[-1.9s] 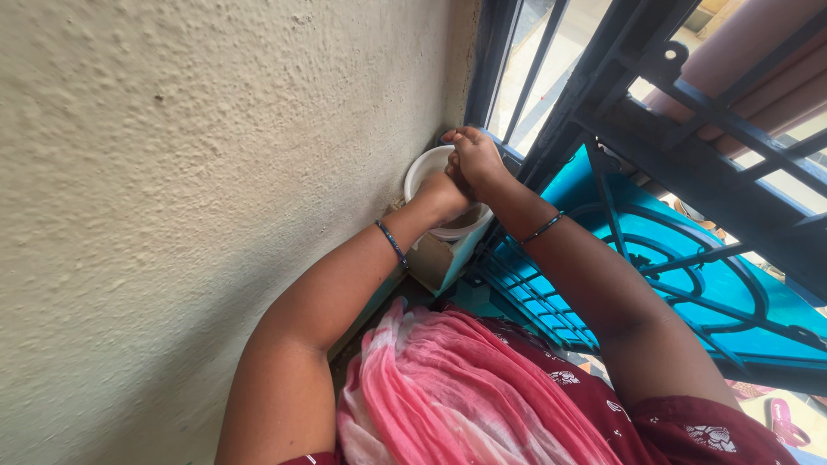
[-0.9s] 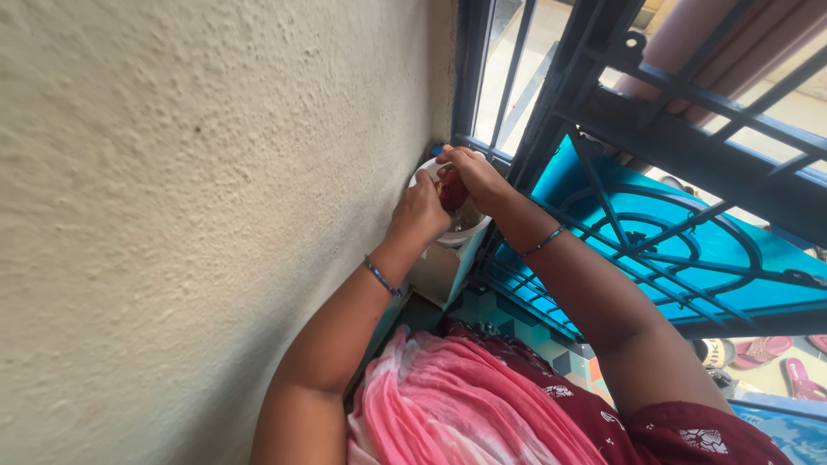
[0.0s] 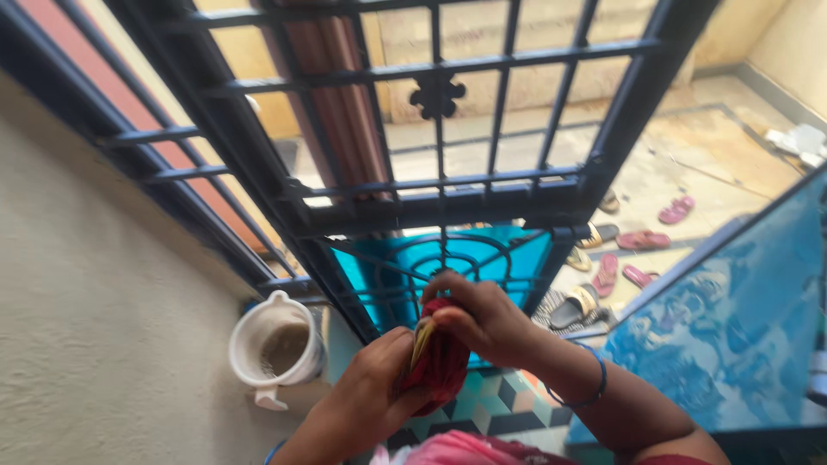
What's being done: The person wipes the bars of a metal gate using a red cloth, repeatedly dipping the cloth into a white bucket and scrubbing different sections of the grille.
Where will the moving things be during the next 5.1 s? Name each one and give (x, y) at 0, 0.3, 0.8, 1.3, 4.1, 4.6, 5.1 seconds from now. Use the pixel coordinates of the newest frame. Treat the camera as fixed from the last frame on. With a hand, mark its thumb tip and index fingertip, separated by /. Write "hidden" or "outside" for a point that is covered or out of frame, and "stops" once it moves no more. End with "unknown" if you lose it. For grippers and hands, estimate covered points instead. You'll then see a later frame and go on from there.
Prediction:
red cloth: (437, 354) (469, 271) outside outside (687, 90) (685, 112) (679, 160)
blue metal gate leaf with marbled panel and sliding bolt: (756, 316) (756, 316) (756, 316) (756, 316) hidden hidden outside
left hand: (433, 401)/(428, 359) (452, 278)/(459, 254) outside outside (701, 146)/(712, 137) (769, 183)/(762, 168) (696, 191)/(712, 170)
right hand: (439, 315)/(429, 298) (597, 289)/(597, 255) (716, 281)/(734, 252) (677, 232)/(683, 214) unknown

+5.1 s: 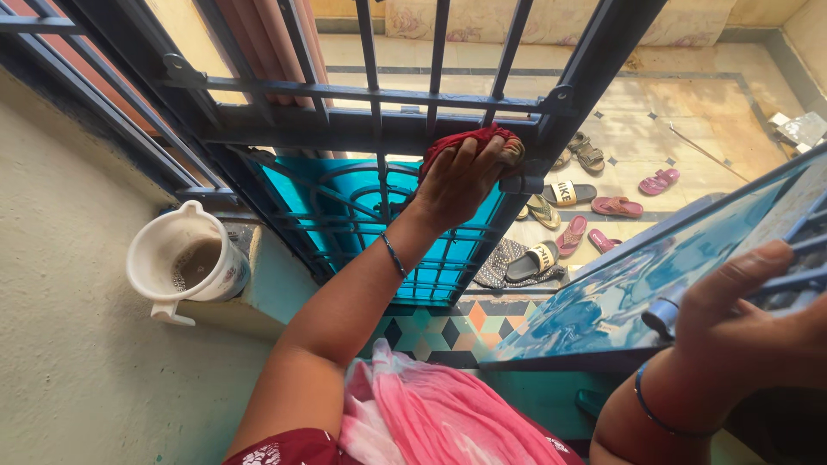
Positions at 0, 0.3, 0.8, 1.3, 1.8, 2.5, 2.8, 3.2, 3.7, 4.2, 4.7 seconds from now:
red cloth: (472, 145) (407, 130) (352, 116) (354, 106) (348, 130) (333, 121) (321, 127) (256, 107) (286, 155) (216, 104) (255, 167)
blue metal gate leaf with marbled panel and sliding bolt: (724, 258) (689, 236) (606, 173) stops
left hand: (493, 174)/(501, 151) (423, 151)/(428, 139) (359, 140)/(356, 121) (378, 144)/(373, 102) (335, 139)/(352, 119) (334, 127)/(318, 118) (316, 139)/(315, 132) (253, 119)/(245, 101) (266, 136)/(259, 128) (209, 119)/(208, 111) (216, 118)/(216, 117)
right hand: (769, 264)/(812, 263) (619, 254)/(644, 229) (458, 180)/(462, 157) (438, 125)/(451, 97) (436, 124)/(448, 93) (433, 123)/(446, 90) (431, 122)/(443, 88) (434, 122)/(447, 93) (437, 122)/(448, 92) stops

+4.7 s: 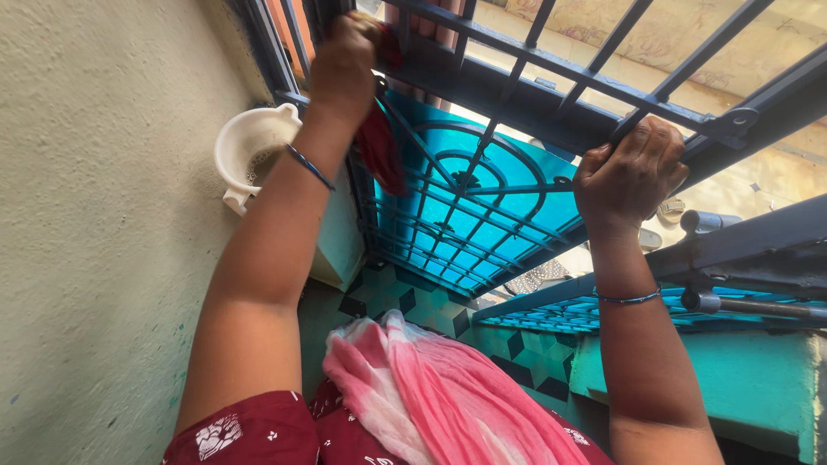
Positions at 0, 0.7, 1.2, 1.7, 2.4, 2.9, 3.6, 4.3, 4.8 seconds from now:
red cloth: (379, 116) (393, 130) (433, 145) (417, 163) (423, 168) (397, 168) (485, 188) (468, 170) (512, 219)
left hand: (365, 51)/(364, 49) (398, 54)/(390, 47) (442, 78)/(437, 65) (437, 80)/(431, 77) (423, 82)/(427, 83) (404, 91)/(421, 68) (486, 113)/(496, 105) (484, 102)/(489, 87) (535, 128)/(544, 121)
right hand: (605, 152)/(636, 126) (610, 160)/(640, 130) (612, 156)/(645, 129) (613, 154)/(646, 126) (610, 164)/(637, 128) (611, 166)/(640, 130) (613, 169)/(642, 134) (612, 167)/(651, 134) (613, 164)/(649, 136)

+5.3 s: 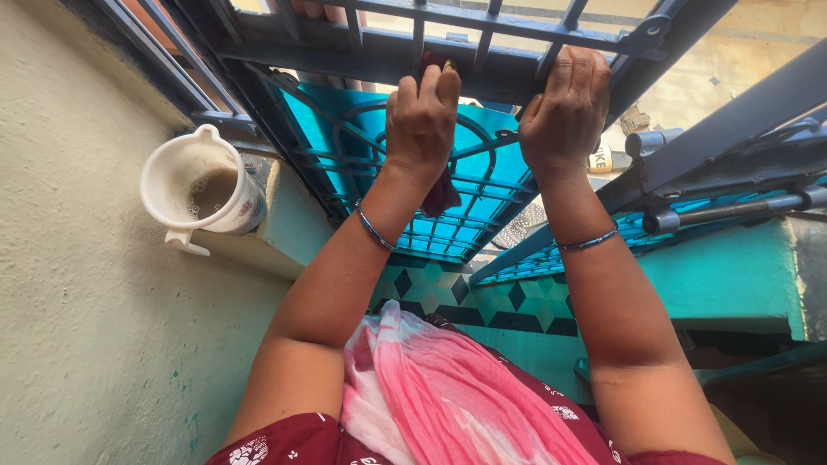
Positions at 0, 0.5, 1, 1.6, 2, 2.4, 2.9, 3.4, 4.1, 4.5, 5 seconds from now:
red cloth: (442, 187) (491, 91) (494, 83) (435, 76) (483, 104) (536, 102) (489, 85) (482, 99) (435, 226) (502, 108) (535, 114)
left hand: (445, 89)/(448, 80) (511, 118)/(514, 116) (515, 104)/(512, 101) (433, 104)/(428, 94) (507, 128)/(502, 124) (545, 136)/(552, 116) (486, 125)/(496, 95) (486, 125)/(503, 84) (487, 132)/(517, 86) (514, 146)/(535, 98) (555, 157)/(585, 98)
right hand: (548, 97)/(563, 46) (557, 102)/(556, 52) (557, 106)/(555, 55) (559, 110)/(557, 54) (579, 114)/(571, 65) (601, 114)/(609, 74) (600, 117)/(599, 85) (600, 115)/(593, 89) (596, 119)/(586, 95) (598, 115)/(587, 97) (606, 119)/(619, 99)

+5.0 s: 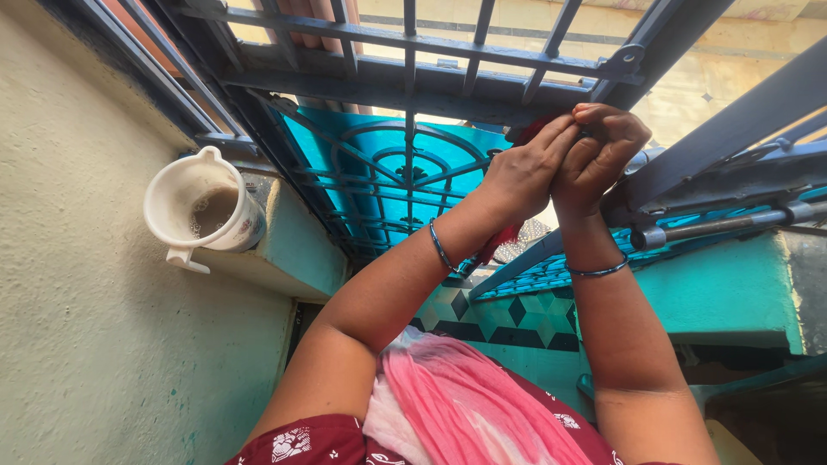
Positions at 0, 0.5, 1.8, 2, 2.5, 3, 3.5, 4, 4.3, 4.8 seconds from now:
red cloth: (527, 133) (523, 133) (475, 112) (487, 114) (584, 130) (571, 112) (496, 243) (562, 122) (560, 125) (500, 114)
left hand: (549, 174)/(574, 117) (531, 149)/(556, 115) (483, 144)/(479, 99) (510, 136)/(507, 121) (578, 147)/(592, 136) (563, 142)/(556, 121) (574, 150)/(590, 122) (572, 156)/(596, 122) (569, 157)/(579, 125) (554, 147)/(545, 123)
right hand: (594, 137)/(605, 119) (591, 136)/(597, 115) (545, 178)/(567, 139) (534, 194)/(554, 154) (520, 186)/(560, 154) (524, 177)/(573, 145) (514, 183)/(562, 149) (517, 180)/(559, 148) (519, 174)/(570, 145) (530, 178)/(569, 153)

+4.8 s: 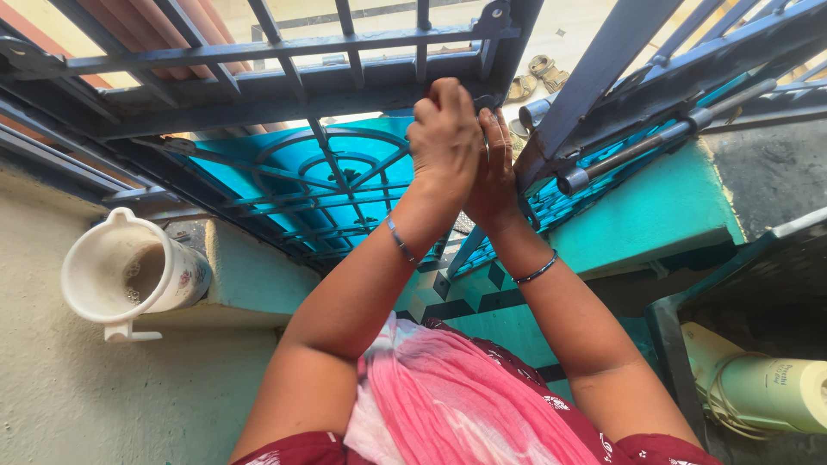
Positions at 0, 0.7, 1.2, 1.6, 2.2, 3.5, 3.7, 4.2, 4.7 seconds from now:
red cloth: (404, 98) (323, 100) (347, 125) (370, 177) (353, 140) (348, 128) (333, 111) (401, 107) (345, 118)
left hand: (464, 119)/(448, 97) (324, 144)/(324, 106) (382, 143)/(384, 103) (353, 144)/(336, 113) (346, 115)/(334, 102) (343, 137)/(338, 107) (349, 130)/(345, 102) (416, 140)/(425, 99) (341, 154)/(339, 105)
right hand: (447, 153)/(472, 121) (469, 165)/(470, 123) (469, 166)/(475, 125) (469, 167)/(473, 128) (470, 167)/(474, 127) (465, 169)/(471, 130) stops

